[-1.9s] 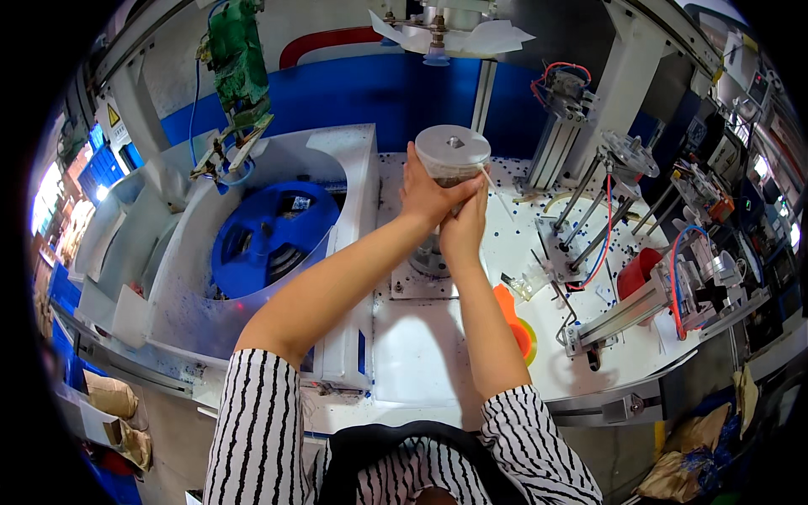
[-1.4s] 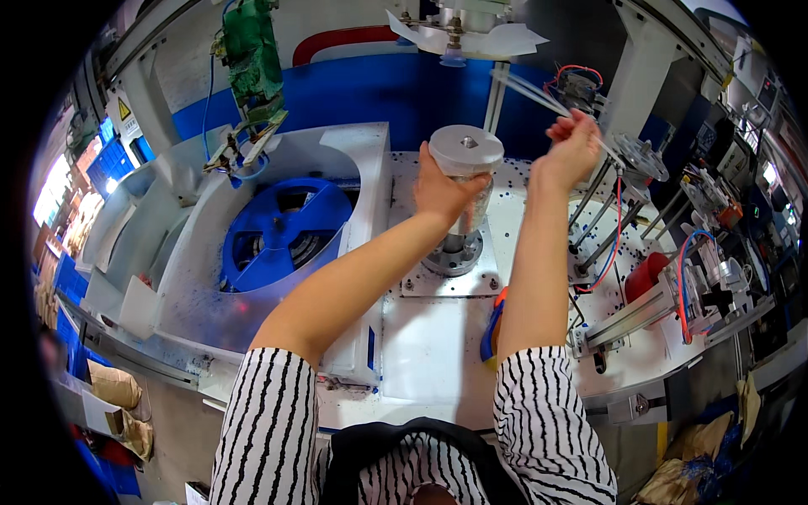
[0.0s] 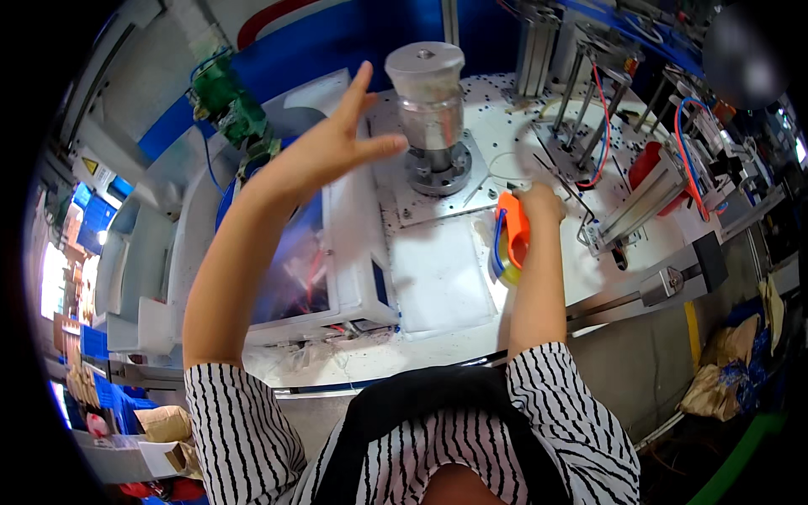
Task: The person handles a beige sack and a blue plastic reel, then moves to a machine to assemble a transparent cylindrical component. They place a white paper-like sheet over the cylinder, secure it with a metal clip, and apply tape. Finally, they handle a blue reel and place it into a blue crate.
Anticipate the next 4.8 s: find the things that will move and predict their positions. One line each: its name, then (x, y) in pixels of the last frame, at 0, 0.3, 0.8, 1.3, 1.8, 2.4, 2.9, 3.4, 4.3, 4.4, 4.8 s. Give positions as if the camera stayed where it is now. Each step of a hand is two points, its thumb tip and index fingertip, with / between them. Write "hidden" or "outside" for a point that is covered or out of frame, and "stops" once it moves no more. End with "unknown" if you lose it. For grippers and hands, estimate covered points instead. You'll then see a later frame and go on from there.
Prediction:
clear tape strip: hidden hidden (531, 171) (526, 167) (537, 174) (441, 297) (380, 386) (432, 395) hidden hidden hidden
orange tape dispenser with yellow roll: (509, 237) (509, 237) (509, 237) (509, 237) (509, 237) (509, 237) (491, 227) (564, 244) outside hidden hidden
left hand: (404, 151)/(360, 75) (344, 384)/(371, 299) (443, 138)/(407, 104) (411, 104)/(356, 84) (420, 106)/(367, 102) (458, 327)/(421, 243) (394, 404)/(390, 385) (448, 399)/(445, 400) outside/(284, 493) outside outside
right hand: (521, 192)/(536, 186) (533, 194)/(533, 191) (541, 187)/(548, 188) (554, 191)/(557, 192) (589, 181)/(597, 180) (462, 273)/(464, 266) (513, 222)/(521, 191) (559, 253)/(541, 244) (282, 480)/(271, 468) outside/(262, 500) outside

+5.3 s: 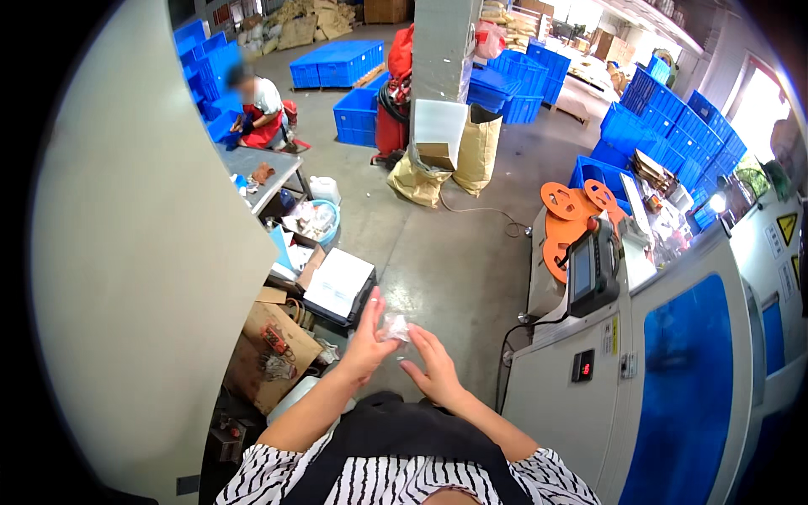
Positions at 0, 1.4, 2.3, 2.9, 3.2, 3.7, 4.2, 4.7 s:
white foam sheet: (438, 126) (438, 126) (446, 120) (415, 158) (417, 154) (432, 161) (429, 126) (437, 142)
beige sack with grey lining: (418, 181) (418, 181) (420, 173) (456, 158) (458, 157) (427, 170) (425, 176) (422, 175)
left hand: (398, 342)/(377, 293) (432, 179)/(430, 186) (428, 170)/(420, 169) (437, 164)/(429, 164) (438, 162)/(437, 172) (445, 163)/(435, 164) stops
right hand: (405, 363)/(411, 329) (439, 171)/(435, 176) (456, 156)/(459, 162) (457, 145)/(456, 138) (447, 157)/(440, 145) (444, 175)/(442, 175) (421, 113)/(427, 107) (443, 143)/(441, 133)

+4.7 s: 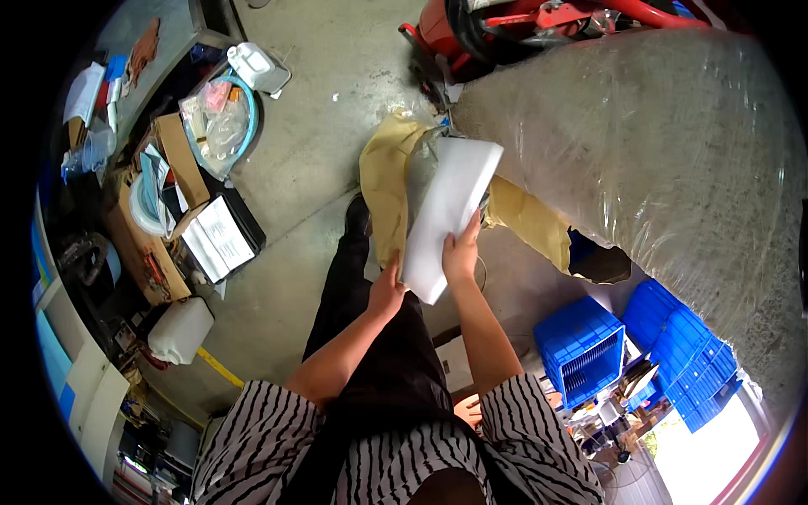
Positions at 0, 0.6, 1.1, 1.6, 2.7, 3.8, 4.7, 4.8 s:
white foam sheet: (449, 215) (487, 147) (487, 147) (487, 147) (487, 147) (487, 147) hidden hidden
beige sack with grey lining: (398, 187) (394, 212) (404, 205) (426, 166) (426, 166) (426, 166) hidden hidden
small blue and white wrapper: (444, 122) (444, 122) hidden hidden (442, 148) hidden hidden hidden
left hand: (402, 275)/(394, 244) (369, 303)/(365, 269) (398, 300)/(381, 264) (355, 257)/(355, 229) (290, 257)/(291, 244) (325, 202)/(339, 188) (529, 368)/(527, 353) (540, 366)/(539, 351)
right hand: (454, 235)/(483, 208) (438, 223)/(454, 208) (485, 164)/(482, 157) (375, 170)/(372, 152) (435, 163)/(456, 152) (484, 247)/(503, 232) (466, 441)/(479, 420) (470, 439)/(477, 420)

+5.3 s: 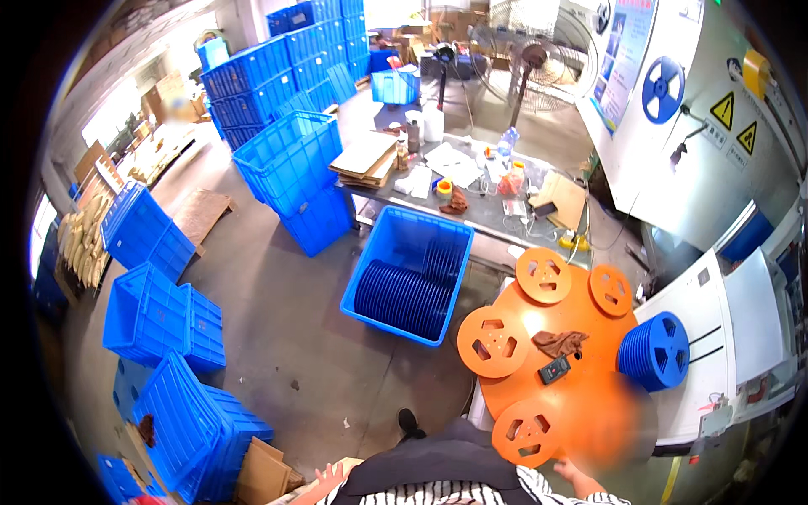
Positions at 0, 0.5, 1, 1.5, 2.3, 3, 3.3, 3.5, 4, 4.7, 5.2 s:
stack of blue plastic reels: (654, 351) (654, 351) (654, 353) (652, 369) (454, 261) (425, 253) (451, 278) (491, 327) (532, 377) (499, 299) (463, 275)
blue plastic reel: (668, 348) (668, 348) (664, 352) (658, 373) (456, 255) (423, 251) (455, 272) (500, 323) (532, 379) (497, 297) (467, 270)
brown cloth: (559, 342) (559, 342) (559, 342) (559, 342) (559, 342) (559, 342) (559, 342) (559, 342) (559, 342) (489, 297) (377, 222)
left hand: (359, 475)/(352, 467) (399, 377)/(400, 363) (400, 345)/(397, 342) (423, 334)/(420, 329) (370, 260)/(379, 233) (374, 222)/(389, 208) (404, 238)/(410, 235) (430, 287)/(437, 282) (534, 351)/(536, 353) (501, 308)/(501, 310) (387, 253)/(413, 238)
right hand: (551, 468)/(556, 462) (564, 384)/(583, 377) (628, 371)/(636, 370) (615, 372)/(618, 377) (500, 270)/(492, 263) (451, 248)/(443, 245) (479, 292)/(473, 290) (520, 367)/(514, 361) (536, 434)/(527, 430) (520, 330)/(508, 327) (495, 284)/(485, 279)

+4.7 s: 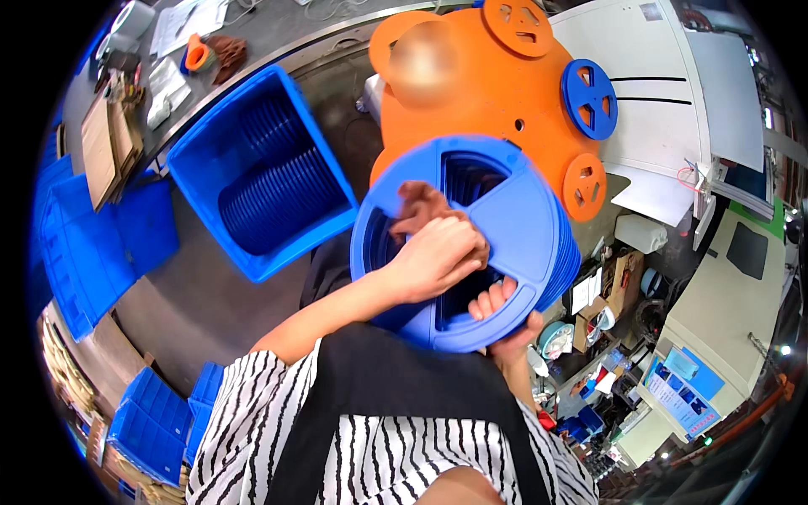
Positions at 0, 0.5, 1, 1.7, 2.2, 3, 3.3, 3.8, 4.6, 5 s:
stack of blue plastic reels: (465, 246) (376, 273) (349, 268) (352, 242) (372, 246) (391, 260) (383, 263) (379, 260) (365, 287) (382, 269)
blue plastic reel: (454, 234) (362, 249) (298, 257) (212, 214) (214, 189) (232, 166) (240, 165) hidden hidden hidden
blue plastic reel: hidden hidden hidden (335, 230) (359, 232) (381, 247) (372, 249) (376, 250) (345, 266) (235, 199)
brown cloth: (427, 212) (199, 308) (205, 315) (212, 326) (231, 237) (252, 220) (259, 216) (240, 245) (242, 287) (223, 310)
left hand: (471, 248)/(469, 243) (271, 321)/(275, 296) (257, 332)/(256, 315) (198, 301)/(203, 286) (221, 218)/(224, 216) (239, 195)/(241, 191) (249, 192)/(250, 190) (254, 242)/(243, 217) (281, 303)/(291, 297) (218, 284)/(225, 271)
right hand: (538, 317)/(508, 293) (502, 350)/(470, 328) (462, 280)/(430, 247) (445, 266)/(417, 242) (461, 288)/(438, 260) (475, 325)/(455, 294) (465, 328)/(445, 296) (489, 347)/(464, 319) (474, 334)/(442, 303) (468, 310)/(447, 283)

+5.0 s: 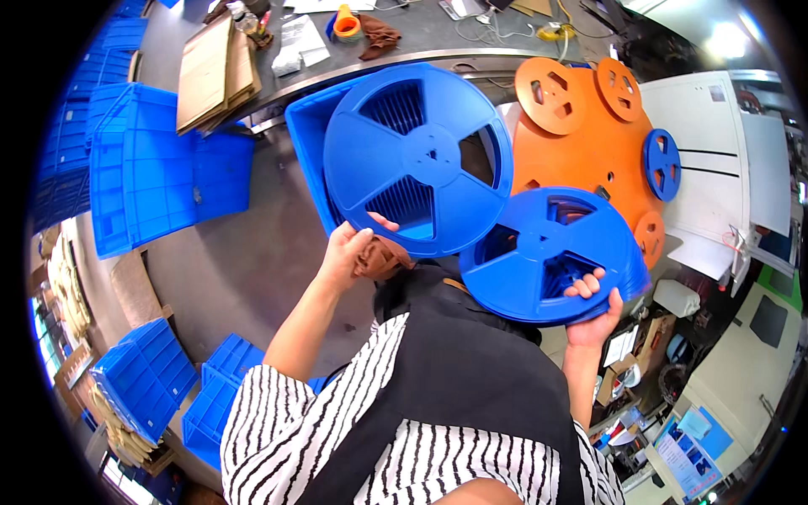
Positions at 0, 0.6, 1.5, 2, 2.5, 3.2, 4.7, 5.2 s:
stack of blue plastic reels: (550, 254) (546, 247) (554, 254) (567, 240) (547, 238) (557, 243) (551, 256) (568, 240)
blue plastic reel: (427, 157) (357, 157) (369, 142) hidden hidden hidden hidden hidden
blue plastic reel: (544, 239) (538, 232) (550, 242) (570, 232) (542, 221) (473, 163) (366, 152) hidden
brown cloth: (381, 258) (345, 245) (382, 194) (387, 190) (415, 217) (405, 254) (379, 195) (395, 220)
left hand: (372, 233)/(383, 222) (331, 227)/(337, 216) (378, 175)/(376, 172) (426, 219)/(449, 204) (444, 250)/(461, 242) (406, 231)/(417, 223) (369, 174)/(371, 171) (402, 209)/(395, 177)
right hand: (616, 292)/(601, 271) (619, 285)/(601, 265) (616, 301)/(603, 281) (646, 316)/(631, 302) (635, 287)/(616, 277) (616, 272)/(590, 250) (613, 300)/(597, 279) (638, 314)/(625, 305)

